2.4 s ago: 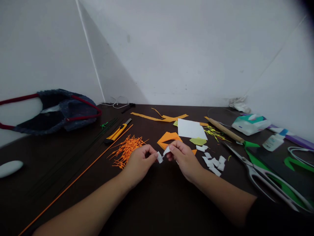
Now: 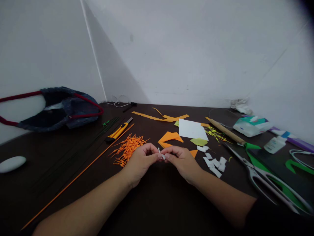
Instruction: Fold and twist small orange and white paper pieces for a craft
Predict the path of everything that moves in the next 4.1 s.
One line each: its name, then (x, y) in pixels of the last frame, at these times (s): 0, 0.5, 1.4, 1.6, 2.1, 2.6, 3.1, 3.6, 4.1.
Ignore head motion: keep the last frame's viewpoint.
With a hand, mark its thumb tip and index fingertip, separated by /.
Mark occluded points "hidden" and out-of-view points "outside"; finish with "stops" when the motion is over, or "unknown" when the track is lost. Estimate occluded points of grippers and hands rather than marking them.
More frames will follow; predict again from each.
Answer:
small white paper rectangle: (163, 157) (166, 172) stops
small white paper slip: (159, 151) (158, 152) hidden hidden hidden (156, 159) (156, 159) hidden hidden
left hand: (163, 155)/(160, 156) (159, 152)/(162, 152) (166, 157)/(168, 165) (165, 153)/(164, 164) (167, 170)/(174, 168) (156, 153)/(160, 151) (157, 154)/(159, 152) (159, 157)/(163, 157) (162, 160)/(166, 160)
right hand: (165, 156)/(160, 154) (167, 163)/(162, 163) (170, 159)/(165, 160) (166, 161)/(160, 153) (166, 160)/(161, 157) (168, 151)/(176, 160) (170, 151)/(177, 164) (188, 145)/(188, 146) (190, 156)/(187, 158)

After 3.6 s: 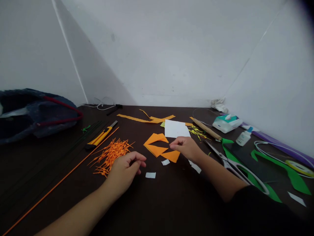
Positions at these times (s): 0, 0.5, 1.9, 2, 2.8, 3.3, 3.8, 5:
small white paper piece: (165, 162) (165, 162) (165, 162) (165, 162) (165, 162) hidden hidden (148, 159)
orange paper triangle: (156, 150) (156, 150) (144, 148) (145, 148) (143, 150) (139, 149) (140, 149) (143, 147)
left hand: (142, 161)/(146, 161) (144, 164)/(149, 164) (148, 160)/(147, 163) (147, 159)/(147, 163) (142, 156)/(143, 159) (144, 155)/(148, 156) (145, 157)/(145, 161) (147, 158)/(148, 163)
right hand: (172, 146)/(171, 147) (174, 157)/(171, 159) (151, 161)/(149, 164) (150, 161)/(149, 165) (159, 148)/(156, 151) (151, 154)/(143, 154) (148, 160)/(143, 159) (151, 161)/(147, 163)

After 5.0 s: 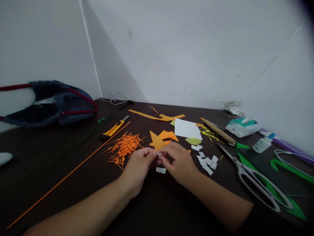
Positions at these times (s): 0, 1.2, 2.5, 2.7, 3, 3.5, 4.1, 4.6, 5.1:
small white paper piece: (159, 154) (161, 156) (169, 161) (168, 162) stops
orange paper triangle: (156, 142) (188, 194) stops
yellow paper piece: (193, 141) (193, 141) (193, 141) (193, 141) (193, 141) (193, 141) (192, 139) (157, 164) (157, 160)
left hand: (160, 152)/(161, 157) (161, 155)/(160, 159) (154, 152)/(156, 151) (146, 143)/(147, 141) (144, 145)/(147, 143) (156, 152)/(155, 156) (155, 151)/(154, 157) (156, 162)/(160, 146) (160, 158)/(157, 160)
right hand: (163, 156)/(160, 156) (162, 157)/(162, 156) (175, 161)/(175, 165) (177, 162)/(175, 165) (169, 162)/(167, 164) (170, 161)/(166, 162) (199, 137)/(200, 141) (163, 165)/(164, 166) (164, 160)/(160, 160)

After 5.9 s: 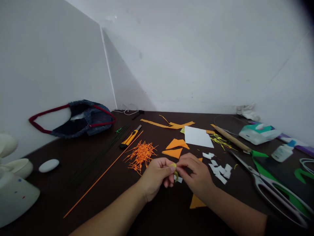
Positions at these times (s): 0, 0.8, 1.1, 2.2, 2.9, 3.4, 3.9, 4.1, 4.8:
yellow paper piece: (175, 170) (178, 172) (175, 170) (175, 173) (176, 179) (172, 182) (164, 164) hidden hidden
left hand: (177, 166)/(175, 171) (179, 171)/(178, 171) (181, 175)/(177, 172) (181, 171)/(181, 179) (182, 182)/(179, 189) (178, 181)/(177, 190) (167, 155)/(169, 154) (179, 167)/(183, 174) (178, 167)/(176, 173)
right hand: (180, 166)/(177, 168) (181, 169)/(176, 169) (180, 170)/(181, 171) (182, 169)/(181, 172) (181, 182)/(185, 182) (188, 171)/(192, 171) (183, 167)/(183, 164) (181, 172)/(184, 171) (181, 171)/(177, 168)

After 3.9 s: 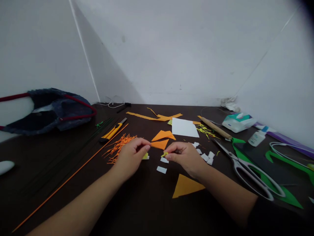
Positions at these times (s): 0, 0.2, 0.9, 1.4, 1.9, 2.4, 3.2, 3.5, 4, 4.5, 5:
orange paper triangle: (185, 186) (185, 186) (185, 186) (185, 186) (185, 186) (185, 186) (183, 197) (167, 164) (157, 146) (158, 157) (151, 148)
tiny yellow paper scrap: (165, 155) (163, 158) hidden hidden hidden hidden hidden hidden (162, 159) (159, 159) (157, 158)
left hand: (149, 146)/(151, 145) (161, 158)/(165, 165) (159, 158)/(157, 164) (157, 149)/(152, 166) (164, 151)/(169, 158) (179, 181)/(189, 176) (175, 189)/(174, 191) (161, 160)/(161, 150) (155, 150)/(153, 152) (158, 155)/(158, 158) (157, 150)/(158, 153)
right hand: (166, 157)/(166, 154) (163, 163)/(166, 161) (162, 162)/(158, 159) (161, 162)/(155, 156) (160, 156)/(157, 156) (183, 139)/(182, 146) (179, 137)/(181, 143) (176, 142)/(173, 140) (162, 162)/(162, 160) (168, 156)/(165, 157) (160, 159)/(155, 157)

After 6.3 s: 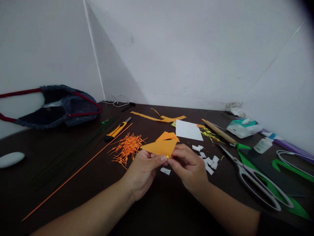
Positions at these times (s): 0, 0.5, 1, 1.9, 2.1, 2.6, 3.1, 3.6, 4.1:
orange paper triangle: (162, 147) (157, 154) (158, 158) (160, 164) (163, 163) (163, 165) (166, 165) (165, 169) (164, 164)
left hand: (168, 157)/(164, 160) (167, 158)/(163, 149) (164, 158)/(160, 163) (166, 159)/(168, 161) (165, 160)/(169, 164) (166, 159)/(170, 165) (168, 160)/(169, 167) (167, 161)/(166, 171) (165, 156)/(166, 166)
right hand: (170, 160)/(169, 156) (168, 161)/(168, 158) (168, 160)/(163, 159) (169, 160)/(170, 163) (172, 160)/(172, 163) (171, 158)/(163, 160) (170, 160)/(169, 162) (167, 165)/(171, 165) (167, 159)/(163, 159)

